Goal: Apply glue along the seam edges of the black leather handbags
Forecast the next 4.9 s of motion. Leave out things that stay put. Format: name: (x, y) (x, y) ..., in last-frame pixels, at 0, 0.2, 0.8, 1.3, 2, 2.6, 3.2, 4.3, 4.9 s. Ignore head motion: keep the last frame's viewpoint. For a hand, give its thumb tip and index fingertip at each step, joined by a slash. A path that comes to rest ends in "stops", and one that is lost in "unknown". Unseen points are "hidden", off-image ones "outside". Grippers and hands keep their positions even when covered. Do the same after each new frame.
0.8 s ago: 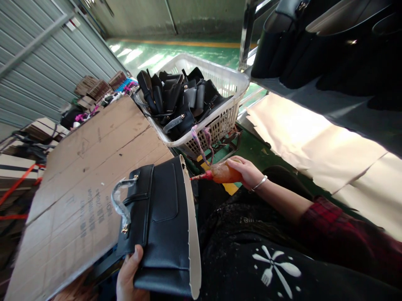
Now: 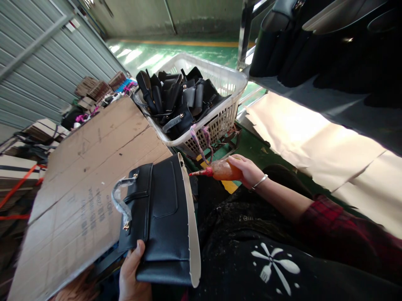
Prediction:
orange glue bottle with red nozzle: (221, 171) (219, 172) (231, 206) (228, 183) (235, 209) (232, 200) (234, 193) (231, 192) (228, 208)
black leather handbag with wrapped handle: (160, 217) (160, 217) (160, 214) (162, 213) (162, 214) (162, 209) (162, 203) (153, 196) (154, 196)
left hand: (144, 237)/(142, 227) (142, 237)/(142, 228) (143, 234)/(144, 232) (143, 236)/(143, 230) (144, 233)/(144, 232) (147, 229)/(145, 221) (150, 223)/(147, 219) (146, 220)/(149, 203) (146, 222)/(149, 202)
right hand: (227, 158)/(228, 161) (223, 159)/(224, 162) (232, 190)/(232, 191) (232, 170)/(233, 172) (237, 194)/(235, 194) (235, 186)/(235, 187) (239, 179)/(238, 180) (235, 177)/(234, 181) (228, 191)/(229, 194)

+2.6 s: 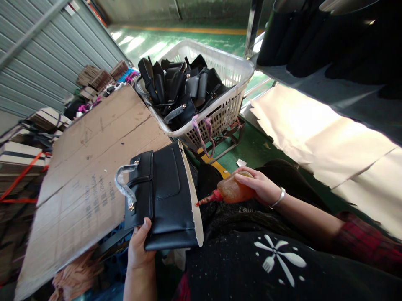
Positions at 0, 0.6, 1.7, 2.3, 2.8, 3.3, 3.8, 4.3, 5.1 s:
orange glue bottle with red nozzle: (231, 190) (233, 183) (230, 182) (226, 197) (225, 187) (224, 180) (189, 193) (166, 197) (169, 191)
black leather handbag with wrapped handle: (162, 196) (162, 190) (154, 183) (154, 183) (150, 185) (135, 179) (129, 183) (127, 184) (111, 189)
left hand: (148, 214)/(145, 207) (151, 208)/(148, 205) (146, 205)/(150, 190) (146, 208)/(150, 190) (142, 211)/(141, 196) (140, 197)/(138, 189) (141, 199)/(130, 205) (138, 204)/(131, 205) (94, 177)/(106, 188)
right hand: (234, 176)/(235, 177) (239, 169)/(238, 171) (235, 167)/(234, 172) (227, 181)/(228, 184) (229, 172)/(229, 175) (228, 163)/(216, 169) (200, 169)/(189, 172) (170, 167)/(164, 174) (170, 163)/(161, 172)

